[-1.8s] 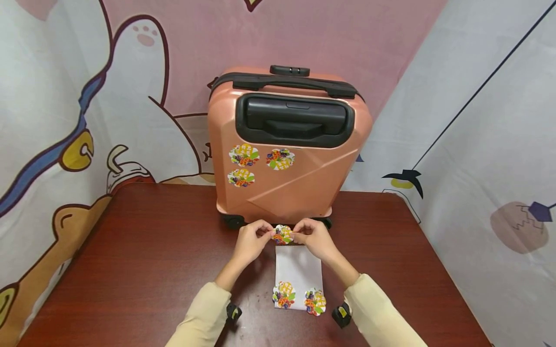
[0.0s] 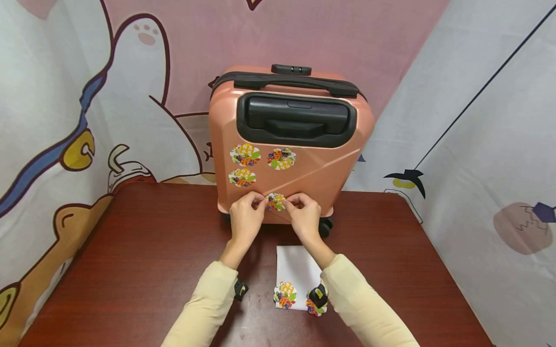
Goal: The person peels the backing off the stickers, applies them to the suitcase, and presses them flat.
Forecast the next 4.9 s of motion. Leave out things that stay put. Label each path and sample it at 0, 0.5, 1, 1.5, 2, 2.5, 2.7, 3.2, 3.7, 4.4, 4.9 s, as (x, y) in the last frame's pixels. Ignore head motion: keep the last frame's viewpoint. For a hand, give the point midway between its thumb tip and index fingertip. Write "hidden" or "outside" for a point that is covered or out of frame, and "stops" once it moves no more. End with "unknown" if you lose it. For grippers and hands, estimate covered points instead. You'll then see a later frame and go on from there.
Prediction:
right hand: (291, 202) (291, 200) (292, 200) (294, 201) (286, 208) (281, 197) (281, 205) (282, 199) (284, 212) (284, 204) (288, 199)

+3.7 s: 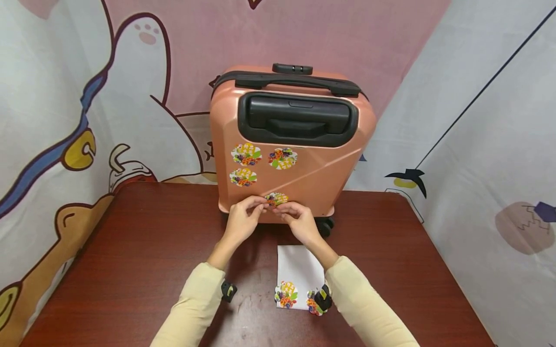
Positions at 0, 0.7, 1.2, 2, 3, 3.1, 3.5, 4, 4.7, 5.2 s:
left hand: (272, 204) (272, 204) (273, 205) (274, 204) (272, 209) (273, 212) (275, 228) (279, 251) (283, 276) (286, 281)
right hand: (285, 212) (285, 204) (289, 199) (296, 198) (305, 210) (305, 215) (312, 230) (324, 251) (329, 276) (329, 279)

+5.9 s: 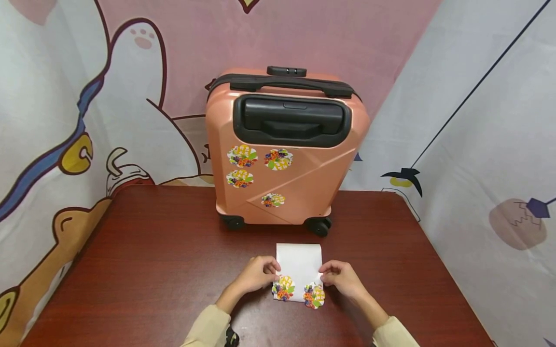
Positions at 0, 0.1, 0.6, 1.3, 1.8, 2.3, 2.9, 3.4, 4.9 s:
colorful fruit sticker: (283, 288) (283, 286) (282, 278) (281, 272) (282, 268) (284, 268) (284, 269) (284, 269) (287, 276)
white sticker backing sheet: (299, 272) (299, 271) (297, 266) (296, 262) stops
left hand: (285, 276) (285, 275) (283, 267) (283, 262) stops
right hand: (327, 276) (326, 275) (326, 265) (325, 262) (319, 259) (301, 262) (298, 263) (297, 265) (301, 271)

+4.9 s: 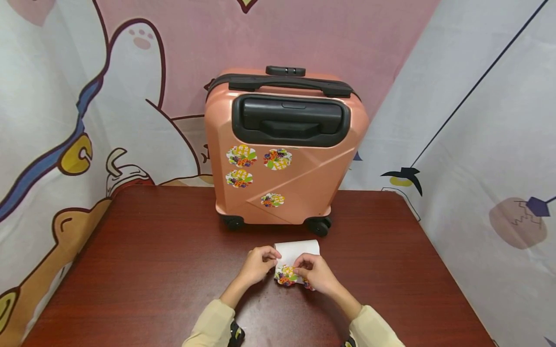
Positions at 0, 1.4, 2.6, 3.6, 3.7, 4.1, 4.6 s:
colorful fruit sticker: (287, 276) (291, 263) (292, 236) (292, 220) (292, 218) (294, 207) (297, 197)
left hand: (284, 261) (287, 260) (289, 237) (288, 219) (289, 216) (289, 206) (293, 196)
right hand: (300, 271) (305, 260) (307, 234) (308, 218) (308, 215) (310, 204) (312, 195)

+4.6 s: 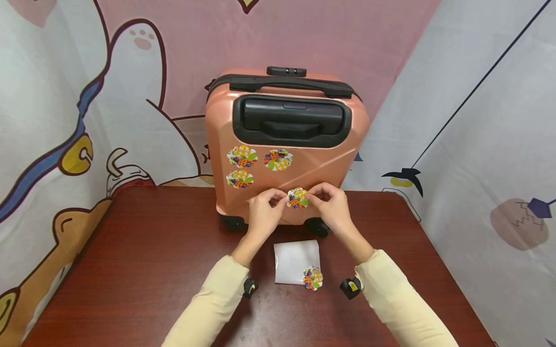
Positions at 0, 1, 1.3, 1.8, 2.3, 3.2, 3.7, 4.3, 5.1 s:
right hand: (313, 195) (315, 190) (315, 189) (315, 189) (315, 188) (316, 190) (315, 192) (305, 194) (302, 199)

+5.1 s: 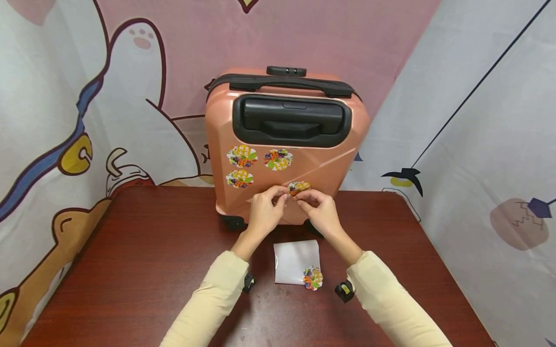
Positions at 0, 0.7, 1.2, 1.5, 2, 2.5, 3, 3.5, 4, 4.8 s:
left hand: (294, 193) (294, 193) (295, 193) (295, 193) (295, 193) (295, 193) (295, 198) (293, 201) (289, 217) (281, 245)
right hand: (302, 199) (303, 193) (307, 189) (312, 187) (315, 190) (318, 190) (318, 193) (317, 198) (317, 217) (324, 250)

